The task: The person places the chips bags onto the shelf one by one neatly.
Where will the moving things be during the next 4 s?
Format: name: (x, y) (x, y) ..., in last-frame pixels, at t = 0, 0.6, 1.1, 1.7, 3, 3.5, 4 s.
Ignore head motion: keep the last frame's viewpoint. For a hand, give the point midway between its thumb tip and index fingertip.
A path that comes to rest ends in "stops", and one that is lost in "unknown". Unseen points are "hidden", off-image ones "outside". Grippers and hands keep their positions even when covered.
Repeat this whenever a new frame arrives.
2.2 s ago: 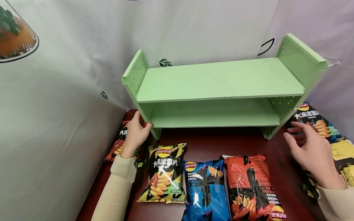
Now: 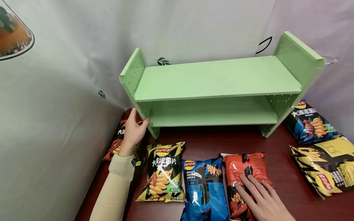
red Lay's chips bag: (248, 184) (249, 182) (250, 179) (256, 168) (268, 166) (266, 165) hidden
right hand: (236, 208) (242, 201) (246, 195) (264, 178) (285, 154) (280, 150) unknown

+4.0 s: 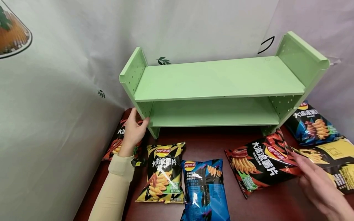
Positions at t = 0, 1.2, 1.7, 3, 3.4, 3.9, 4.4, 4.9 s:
red Lay's chips bag: hidden (261, 164) (263, 170) (258, 168) (258, 167) (258, 167) (262, 167) (268, 166)

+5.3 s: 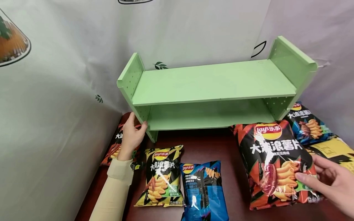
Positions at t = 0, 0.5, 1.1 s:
red Lay's chips bag: (277, 164) (279, 128) hidden
right hand: (296, 163) (304, 132) unknown

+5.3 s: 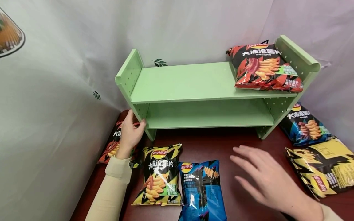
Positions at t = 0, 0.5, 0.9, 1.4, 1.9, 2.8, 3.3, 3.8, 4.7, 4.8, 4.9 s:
blue Lay's chips bag: (201, 193) (201, 193) (202, 192) (204, 188) (213, 178) (224, 172) (225, 171) (228, 170) (229, 162) (230, 162) (232, 160)
right hand: (232, 171) (210, 218) outside (204, 219) (215, 203) (216, 201) (213, 197) (220, 186) (242, 181) (243, 181) (245, 180)

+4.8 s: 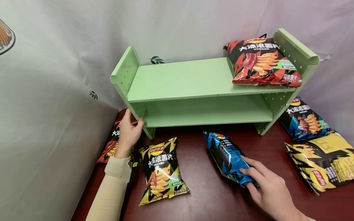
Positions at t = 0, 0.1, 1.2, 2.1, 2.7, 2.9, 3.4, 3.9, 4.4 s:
blue Lay's chips bag: (228, 159) (230, 158) (236, 169) (234, 171) (234, 172) (234, 172) (233, 172) (232, 171) (230, 171)
right hand: (242, 178) (244, 177) (258, 174) (258, 171) (253, 169) (252, 170) (250, 172) (247, 173) (246, 175)

